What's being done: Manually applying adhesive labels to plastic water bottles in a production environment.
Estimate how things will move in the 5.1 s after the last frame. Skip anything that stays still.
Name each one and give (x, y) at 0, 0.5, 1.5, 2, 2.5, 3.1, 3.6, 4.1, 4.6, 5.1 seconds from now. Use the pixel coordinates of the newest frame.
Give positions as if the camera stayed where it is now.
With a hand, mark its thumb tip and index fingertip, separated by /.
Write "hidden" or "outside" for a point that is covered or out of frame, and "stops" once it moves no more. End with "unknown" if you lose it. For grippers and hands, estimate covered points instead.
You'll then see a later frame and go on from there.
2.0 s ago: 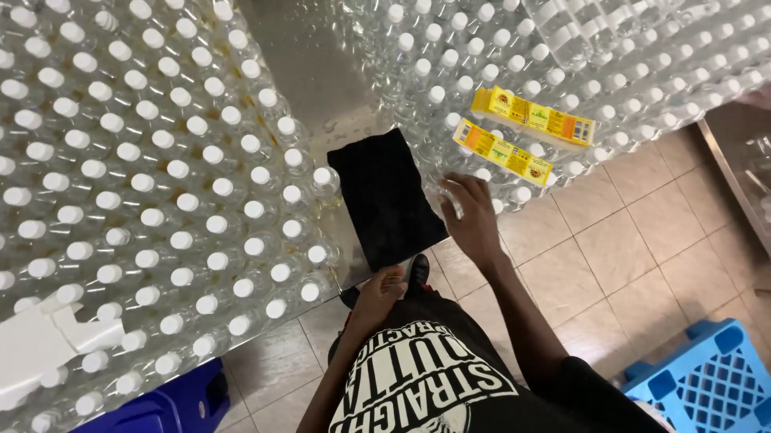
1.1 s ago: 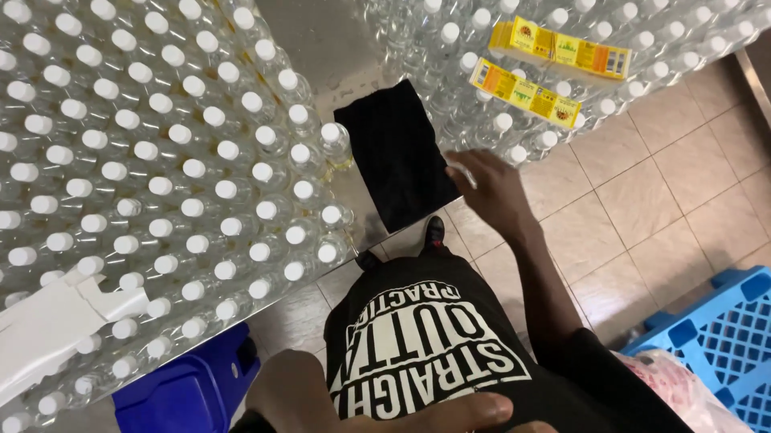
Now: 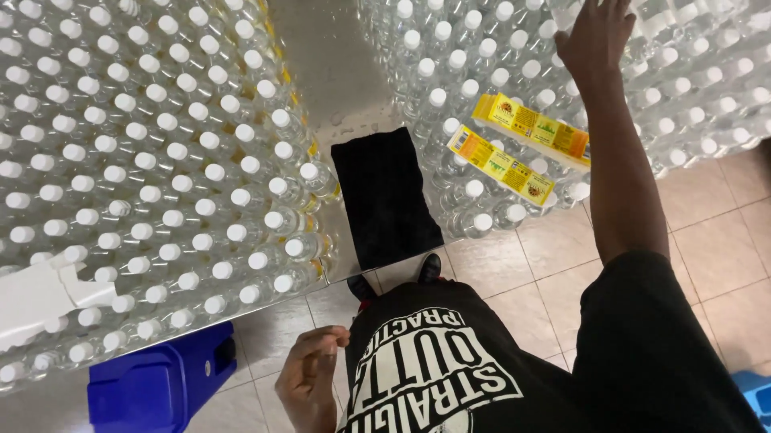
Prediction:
clear plastic bottle with white cap: (576, 17) (502, 87) (387, 219) stops
yellow adhesive label: (501, 166) (501, 166) (501, 166) (498, 163) (427, 228) (429, 245) (403, 226) (402, 233) (421, 225) (377, 266)
white backing paper strip: hidden hidden hidden hidden hidden hidden (443, 222) (415, 267) (420, 227) (358, 266)
left hand: (332, 346)/(335, 341) (345, 316)/(358, 311) (391, 314)/(404, 305) (414, 304)/(428, 299) (402, 228)/(389, 197) (406, 235)/(410, 229) (368, 223)/(371, 219) (393, 225)/(389, 208) (390, 271)/(401, 233) (339, 260)/(358, 248)
right hand: (558, 31)/outside (489, 115)/(524, 99) (470, 191)/(468, 172) (506, 177)/(502, 177) (453, 243)/(460, 225) (418, 244)/(421, 223) (456, 228)/(451, 226) (450, 235)/(447, 219) (442, 228)/(438, 224) (363, 273)/(358, 260)

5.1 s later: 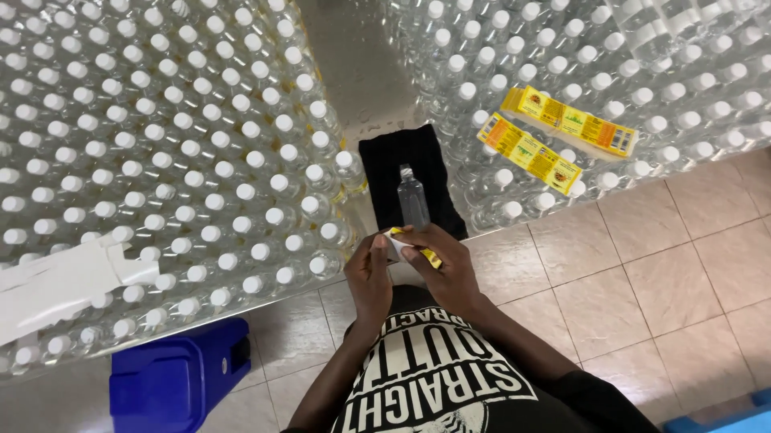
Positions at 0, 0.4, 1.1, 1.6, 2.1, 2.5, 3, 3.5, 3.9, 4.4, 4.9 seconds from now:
yellow adhesive label: (414, 245) (365, 223) (419, 189) (401, 227) (422, 216) (423, 232) (422, 234) (420, 234) (418, 227) (441, 233) (443, 221)
white backing paper strip: (394, 247) (255, 248) (84, 263) hidden hidden hidden hidden hidden hidden hidden hidden
left hand: (377, 239)/(394, 230) (185, 261)/(200, 244) (44, 286)/(36, 286) (387, 223)/(389, 224) (413, 219)/(406, 216) (408, 235)/(402, 238) (407, 236)/(402, 241) (411, 236)/(405, 240) (408, 231)/(401, 233) (414, 219)/(373, 177) (415, 192)/(379, 181)
right hand: (403, 249)/(398, 237) (419, 225)/(419, 220) (446, 209)/(443, 199) (460, 238)/(448, 243) (451, 227)/(446, 221) (441, 229)/(445, 229) (440, 230)/(443, 232) (436, 233)/(441, 233) (419, 231)/(437, 220) (437, 261)/(453, 215) (420, 258)/(444, 216)

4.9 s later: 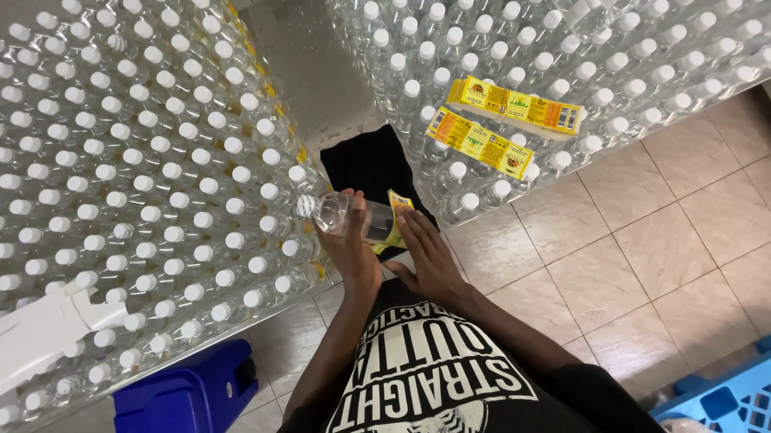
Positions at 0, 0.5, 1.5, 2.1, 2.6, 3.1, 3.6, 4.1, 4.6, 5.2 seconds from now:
clear plastic bottle with white cap: (353, 216) (358, 224) (456, 195) (429, 277) (369, 230) (311, 219) stops
clear plastic bottle with white cap: (458, 206) (458, 206) (458, 206) (458, 206) (458, 206) (458, 206) (458, 206) (458, 206) (458, 206) (455, 221)
yellow adhesive label: (396, 223) (407, 239) (400, 195) (394, 248) (355, 236) hidden hidden hidden hidden hidden
left hand: (362, 198)/(329, 190) (376, 211)/(341, 195) (433, 240)/(409, 212) (424, 248)/(405, 229) (400, 297)/(380, 272) (383, 293)/(375, 280) (406, 308)/(406, 313) (413, 311)/(406, 319) (412, 312)/(395, 321) (412, 299)/(411, 307)
right hand: (380, 262)/(397, 217) (386, 258)/(387, 205) (423, 215)/(461, 179) (416, 300)/(426, 256) (364, 248)/(376, 206) (311, 236)/(320, 200) (325, 227)/(330, 205) (335, 222)/(337, 180) (371, 207)/(370, 181) (444, 232)/(473, 212)

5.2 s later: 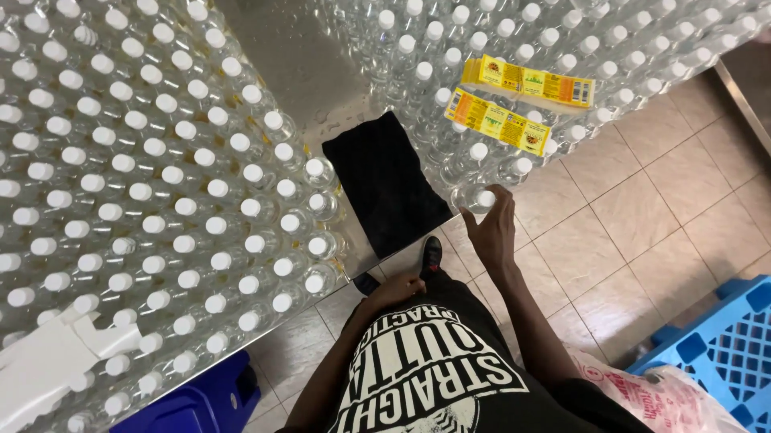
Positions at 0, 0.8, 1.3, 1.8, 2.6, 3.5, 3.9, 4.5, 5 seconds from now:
clear plastic bottle with white cap: (473, 200) (389, 199) stops
yellow adhesive label: (498, 123) (498, 123) (498, 123) (498, 123) (487, 131) (463, 194) (470, 198) (412, 189) (456, 187)
white backing paper strip: hidden hidden hidden hidden hidden hidden hidden (445, 199) (465, 219)
left hand: (428, 283)/(426, 291) (405, 266)/(407, 265) (413, 246)/(419, 246) (430, 239)/(433, 240) (446, 194)/(445, 178) (442, 192)/(431, 185) (451, 192)/(442, 184) (387, 171)/(368, 160) (441, 189)/(437, 176)
right hand: (459, 212)/(489, 189) (368, 187)/(383, 165) (454, 163)/(447, 150) (492, 154)/(486, 133) (517, 145)/(511, 137) (451, 199)/(457, 178) (460, 192)/(463, 177) (471, 208)/(462, 204) (484, 181)/(481, 177)

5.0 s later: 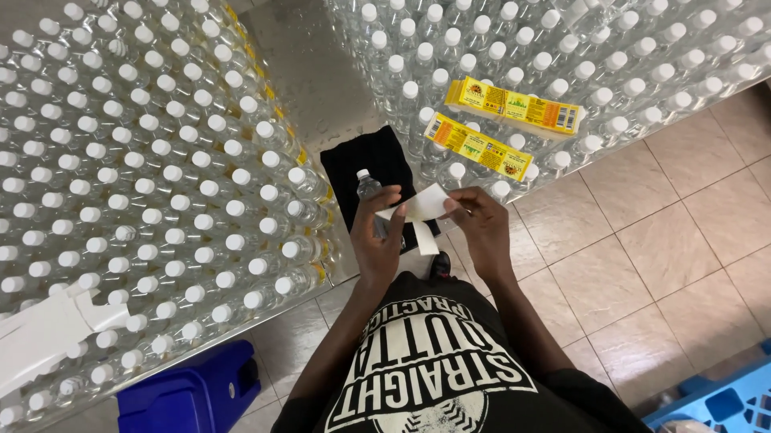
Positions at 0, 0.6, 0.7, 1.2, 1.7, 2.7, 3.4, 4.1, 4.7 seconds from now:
yellow adhesive label: (417, 206) (408, 233) (383, 242) (373, 199) (381, 208) (383, 215) (388, 227) stops
white backing paper strip: (424, 237) (394, 233) (368, 239) (52, 322) (59, 316) hidden hidden hidden hidden
left hand: (402, 206)/(398, 193) (382, 224)/(398, 213) (346, 227)/(362, 221) outside (47, 315)/(72, 307) (368, 219)/(367, 219) (375, 230)/(371, 236) (375, 235)/(371, 239) (379, 229)/(373, 235)
right hand: (446, 202)/(446, 197) (399, 233)/(396, 225) (397, 237)/(393, 228) (415, 195)/(413, 182) (407, 207)/(403, 193) (416, 238)/(416, 216) (400, 226)/(406, 223) (401, 230)/(406, 226) (394, 231)/(400, 222)

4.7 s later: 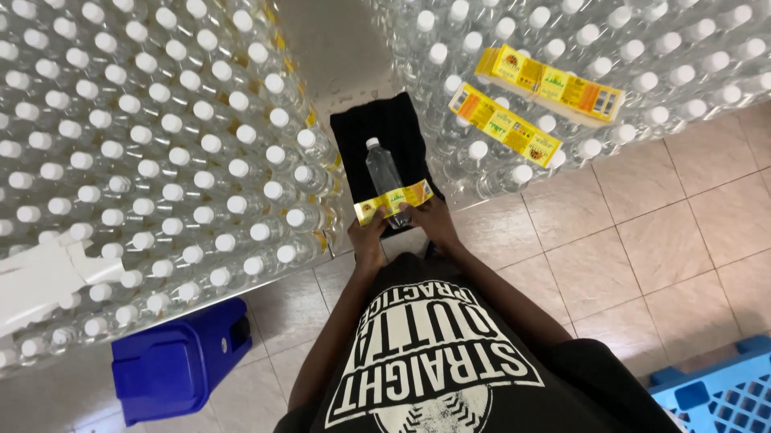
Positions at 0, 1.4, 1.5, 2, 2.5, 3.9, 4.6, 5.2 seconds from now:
clear plastic bottle with white cap: (385, 182) (381, 190) (382, 189) (411, 197) (499, 173) (492, 217) (385, 205) (334, 207)
yellow adhesive label: (394, 202) (408, 219) (409, 221) (414, 237) (441, 165) (449, 220) (365, 217) hidden
left hand: (387, 202)/(380, 207) (404, 179)/(369, 162) (409, 180)/(375, 161) (451, 211)/(425, 169) (457, 216)/(445, 181) (439, 249)/(421, 211) (408, 258)/(390, 224) (411, 257)/(396, 225)
right hand: (403, 207)/(410, 197) (397, 217)/(412, 170) (401, 219)/(409, 173) (414, 236)/(425, 193) (464, 182)/(488, 160) (465, 248)/(488, 192) (371, 229)/(389, 184) (327, 222)/(338, 184)

